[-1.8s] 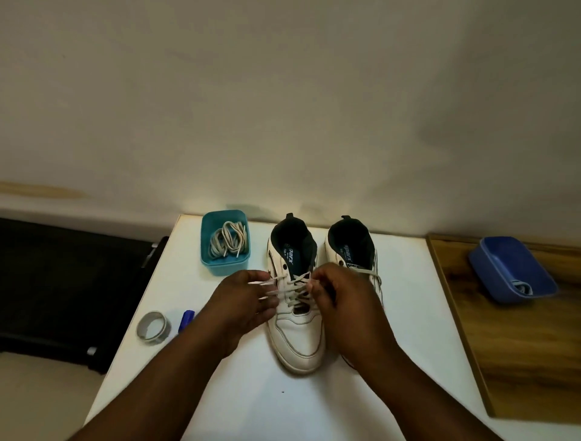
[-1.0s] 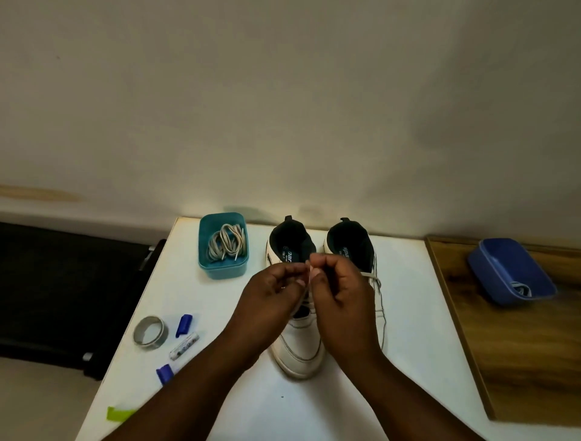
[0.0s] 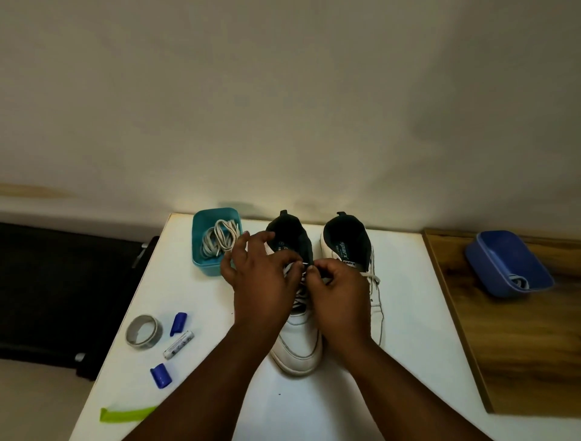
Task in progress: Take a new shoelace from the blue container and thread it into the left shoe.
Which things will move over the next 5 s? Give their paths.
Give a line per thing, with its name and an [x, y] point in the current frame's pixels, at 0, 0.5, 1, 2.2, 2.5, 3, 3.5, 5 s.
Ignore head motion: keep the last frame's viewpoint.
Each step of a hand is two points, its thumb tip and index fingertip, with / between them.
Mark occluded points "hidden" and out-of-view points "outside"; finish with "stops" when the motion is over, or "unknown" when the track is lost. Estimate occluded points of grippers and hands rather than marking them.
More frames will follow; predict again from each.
left hand: [296, 263]/[294, 260] [298, 261]/[297, 259] [300, 260]/[299, 259] [274, 260]/[280, 231] [296, 254]/[299, 226] [290, 245]/[309, 251] [307, 275]/[303, 256] [283, 275]/[287, 276]
right hand: [312, 266]/[307, 264] [313, 269]/[308, 264] [314, 268]/[306, 273] [351, 283]/[354, 266] [361, 247]/[358, 235] [308, 270]/[306, 265] [329, 254]/[318, 255] [304, 273]/[294, 266]

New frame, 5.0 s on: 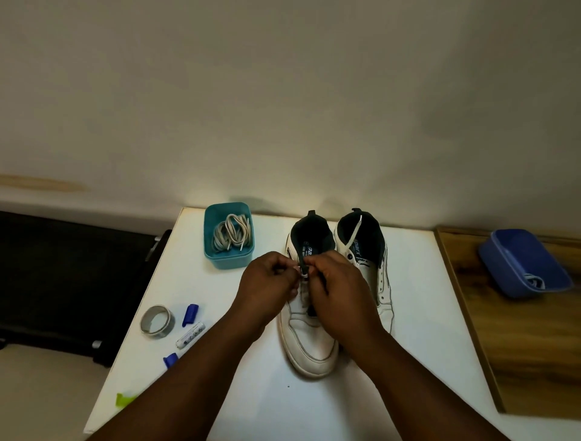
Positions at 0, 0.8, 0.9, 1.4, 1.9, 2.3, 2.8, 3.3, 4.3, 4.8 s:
white shoelace: [303, 280] [314, 282] [314, 282] [314, 280] [314, 286] [314, 292] [317, 283] [318, 273] stops
left hand: [292, 269]/[296, 270] [295, 259]/[292, 265] [292, 258]/[287, 264] [291, 258]/[282, 274] [289, 287]/[292, 294] [320, 295]/[321, 296] [309, 265]/[313, 260] [316, 267]/[311, 268] [309, 261]/[307, 259] [304, 263]/[305, 260]
right hand: [313, 267]/[303, 260] [346, 263]/[348, 261] [353, 258]/[354, 255] [374, 243]/[373, 261] [297, 275]/[271, 253] [313, 298]/[298, 279] [322, 291]/[314, 287] [343, 246]/[346, 227] [335, 264]/[327, 250] [357, 255]/[355, 265]

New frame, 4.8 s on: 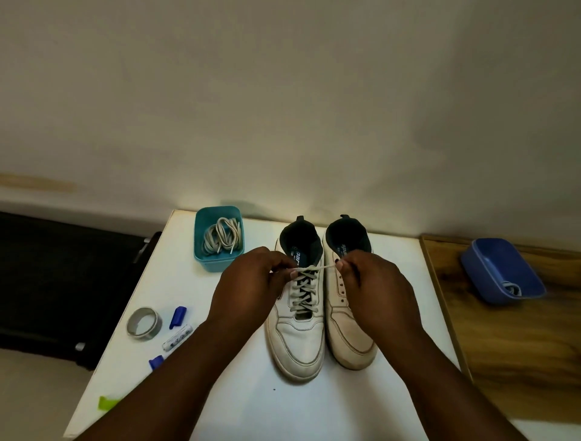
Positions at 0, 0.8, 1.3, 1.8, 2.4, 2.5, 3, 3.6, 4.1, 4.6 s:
left hand: [294, 268]/[294, 264] [292, 259]/[307, 259] [301, 268]/[298, 260] [302, 271]/[308, 262] [305, 277]/[308, 259] [304, 276]/[308, 266] [305, 274]/[307, 259] [302, 267]/[306, 266] [304, 266]/[306, 261] [293, 262]/[294, 273]
right hand: [345, 260]/[343, 271] [333, 257]/[322, 255] [317, 266]/[320, 265] [314, 264]/[311, 271] [316, 270]/[307, 266] [315, 269]/[308, 263] [313, 277]/[302, 266] [313, 274]/[306, 265] [319, 273]/[317, 276] [306, 286]/[316, 278]

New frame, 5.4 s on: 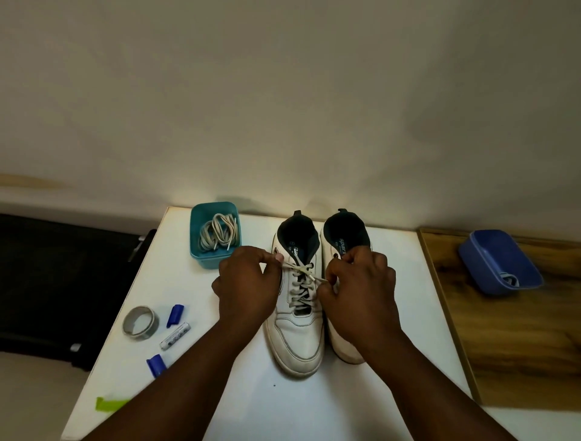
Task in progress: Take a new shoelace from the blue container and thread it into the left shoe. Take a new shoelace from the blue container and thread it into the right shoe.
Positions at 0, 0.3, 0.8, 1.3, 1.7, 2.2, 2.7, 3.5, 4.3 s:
left hand: [279, 251]/[276, 261] [287, 256]/[283, 262] [277, 253]/[275, 257] [277, 274]/[289, 247] [273, 266]/[280, 238] [285, 297]/[273, 258] [308, 272]/[302, 209] outside [443, 282]/[448, 244]
right hand: [326, 282]/[329, 279] [321, 284]/[321, 271] [331, 284]/[327, 285] [321, 282]/[307, 244] [325, 279]/[315, 249] [300, 308]/[309, 255] [318, 284]/[349, 225] outside [504, 270]/[500, 267]

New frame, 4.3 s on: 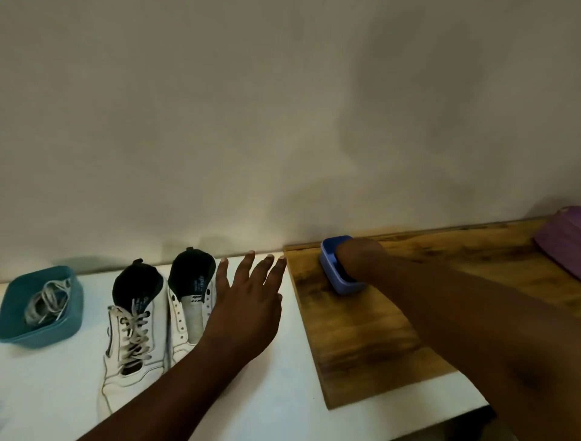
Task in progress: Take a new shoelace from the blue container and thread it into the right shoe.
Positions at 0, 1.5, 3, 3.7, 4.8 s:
white shoelace: hidden [149, 292] [220, 332] [252, 330] [256, 326]
left hand: [272, 298]/[275, 261] [122, 297]/[143, 311] [155, 350]/[168, 365] [175, 323]/[178, 353] [171, 325]/[167, 344]
right hand: [352, 270]/[351, 268] [169, 233]/[163, 237] [226, 313]/[217, 326] [183, 342]/[173, 339] [194, 333]/[190, 326]

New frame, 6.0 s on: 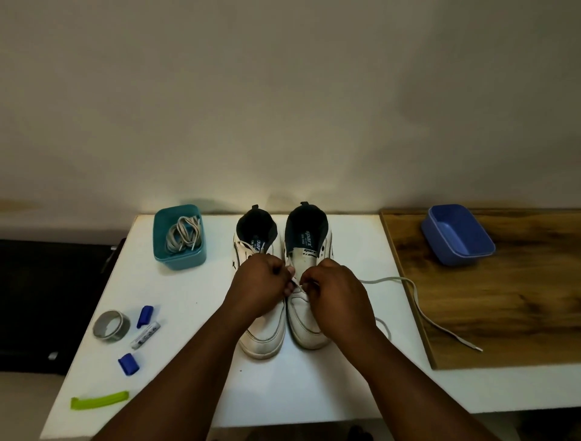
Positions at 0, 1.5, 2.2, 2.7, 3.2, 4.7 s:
white shoelace: [368, 282] [304, 288] [314, 290] [317, 290] [325, 265] [309, 288]
left hand: [290, 265]/[287, 288] [222, 232]/[220, 220] [295, 289]/[287, 281] [228, 246]/[225, 263] [324, 281]/[330, 242] [307, 267]/[311, 261]
right hand: [309, 281]/[302, 281] [299, 290]/[302, 257] [322, 296]/[324, 292] [332, 302]/[333, 298] [338, 254]/[333, 231] [313, 284]/[328, 288]

